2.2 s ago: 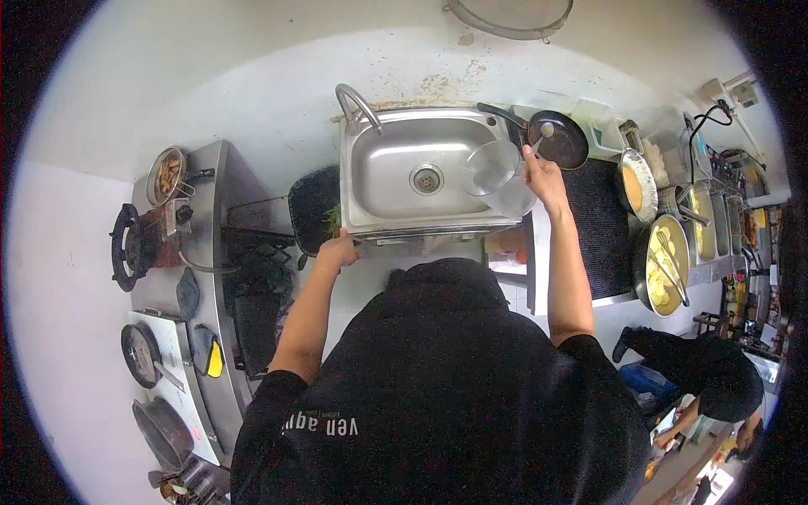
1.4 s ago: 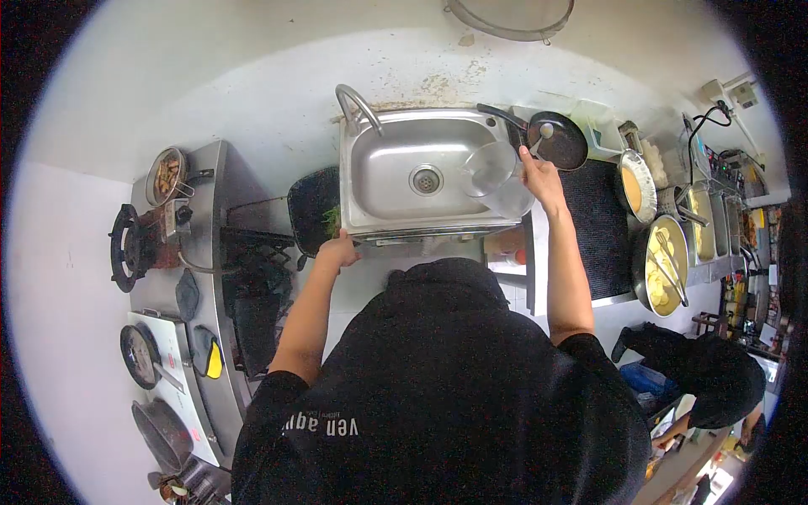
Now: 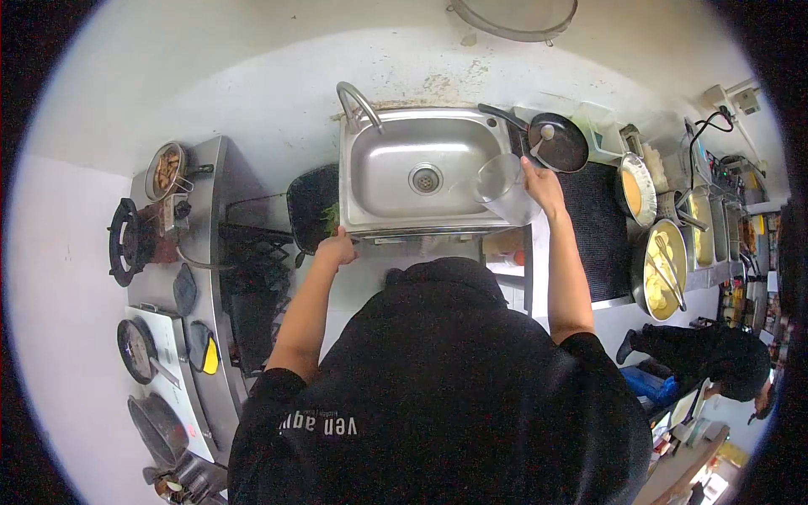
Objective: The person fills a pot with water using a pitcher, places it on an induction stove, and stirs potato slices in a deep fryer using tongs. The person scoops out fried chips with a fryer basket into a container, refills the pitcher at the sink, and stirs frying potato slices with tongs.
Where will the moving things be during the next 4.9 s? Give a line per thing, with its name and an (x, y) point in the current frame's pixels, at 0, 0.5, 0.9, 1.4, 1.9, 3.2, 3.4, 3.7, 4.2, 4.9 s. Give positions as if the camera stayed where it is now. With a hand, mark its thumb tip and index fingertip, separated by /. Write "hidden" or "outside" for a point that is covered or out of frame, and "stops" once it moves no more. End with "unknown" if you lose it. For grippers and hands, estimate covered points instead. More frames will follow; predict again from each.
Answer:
clear plastic pitcher: (508, 189) (504, 190) (500, 190) (490, 189) (479, 189) (507, 178) (516, 184) (521, 186) (554, 181) (590, 210)
left hand: (357, 255)/(340, 230) (356, 256)/(340, 229) (356, 256)/(342, 237) (358, 255)/(343, 234) (358, 255)/(342, 233) (357, 256)/(344, 232) (358, 257)/(344, 234) (359, 255)/(344, 238) (356, 252)/(340, 226) (357, 251)/(342, 247)
right hand: (524, 160)/(528, 188) (522, 161)/(528, 189) (516, 158)/(523, 187) (507, 157)/(514, 187) (490, 161)/(501, 188) (533, 153)/(534, 184) (547, 161)/(544, 191) (553, 167)/(548, 195) (602, 186)/(580, 201) (629, 240)/(608, 244)

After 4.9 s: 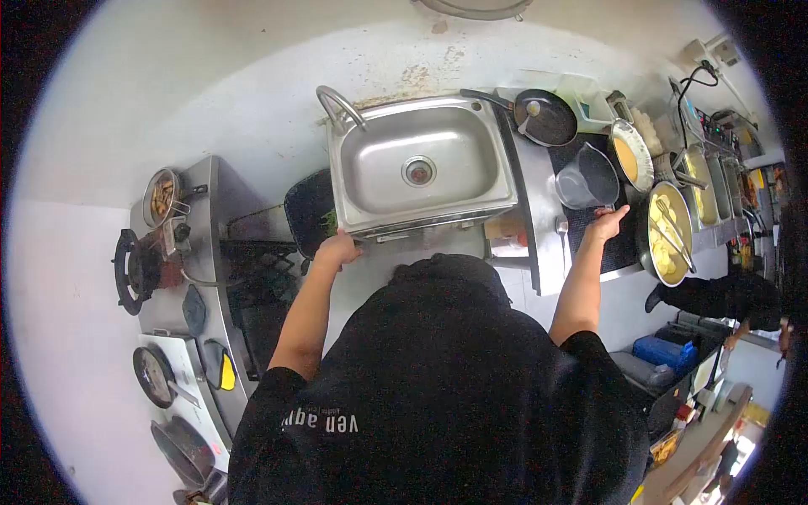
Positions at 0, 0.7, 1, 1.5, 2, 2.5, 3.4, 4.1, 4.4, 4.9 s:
clear plastic pitcher: (586, 181) (608, 199) stops
metal tongs: (675, 236) (675, 236) (675, 236) (675, 236) (675, 236) (671, 235) (710, 222) (707, 184) (716, 206) (718, 198)
left hand: (358, 250)/(342, 248) (478, 288)/(479, 258) (538, 319)/(538, 287) (654, 337)/(661, 315) (659, 275)/(660, 249) (660, 241)/(656, 220) (653, 237)/(648, 219) stops
right hand: (628, 206)/(608, 212) (617, 245)/(608, 244) (620, 318)/(611, 315) (658, 401)/(653, 397) (695, 314)/(695, 310) (686, 266)/(687, 257) (722, 246)/(722, 246) (720, 203)/(720, 201) (729, 223)/(730, 220) (732, 215)/(732, 214)

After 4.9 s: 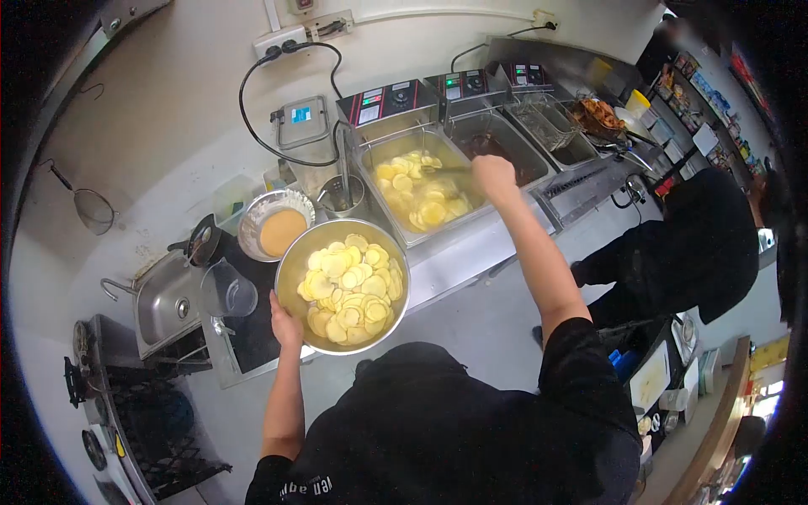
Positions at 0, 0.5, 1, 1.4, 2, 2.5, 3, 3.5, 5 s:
metal tongs: (448, 172) (425, 167) (450, 157) (453, 195) (462, 210) (475, 214) (456, 211) (418, 182) (463, 192)
right hand: (473, 177)/(481, 174) (446, 168)/(446, 170) (468, 164)/(470, 164) (483, 201)/(485, 202) (491, 223)/(498, 222) (496, 247)/(500, 245) (489, 231)/(492, 226) (446, 193)/(447, 193) (492, 194)/(494, 195)

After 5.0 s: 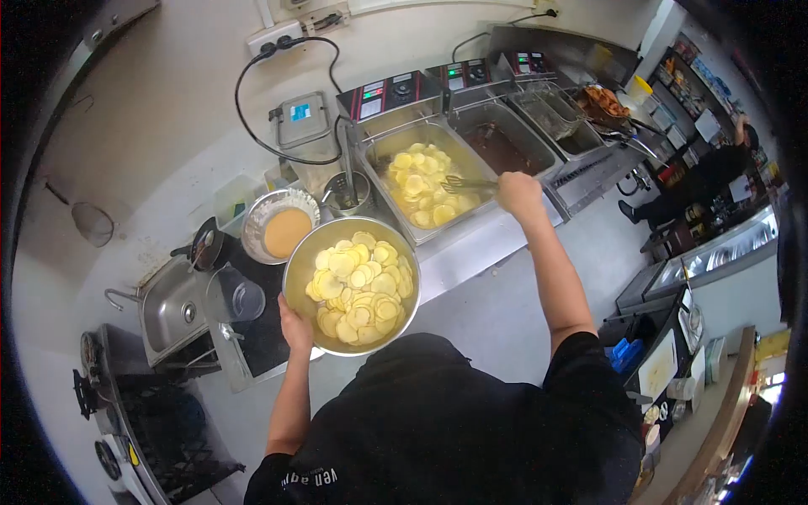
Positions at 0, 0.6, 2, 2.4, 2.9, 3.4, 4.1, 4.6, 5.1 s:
metal tongs: (471, 186) (484, 211) (486, 220) (485, 219) (483, 219) (486, 221) (482, 223) (478, 220) (442, 211)
left hand: (298, 308)/(280, 294) (296, 311)/(281, 295) (294, 309)/(279, 294) (294, 308)/(281, 293) (294, 310)/(280, 294) (302, 305)/(279, 296) (299, 306)/(282, 295) (307, 305)/(284, 290) (296, 315)/(296, 297)
right hand: (502, 188)/(504, 189) (504, 246)/(509, 248) (502, 259)/(508, 256) (503, 258)/(508, 255) (501, 258)/(507, 258) (500, 261)/(507, 260) (490, 263)/(501, 261) (489, 258)/(500, 256) (476, 218)/(482, 215)

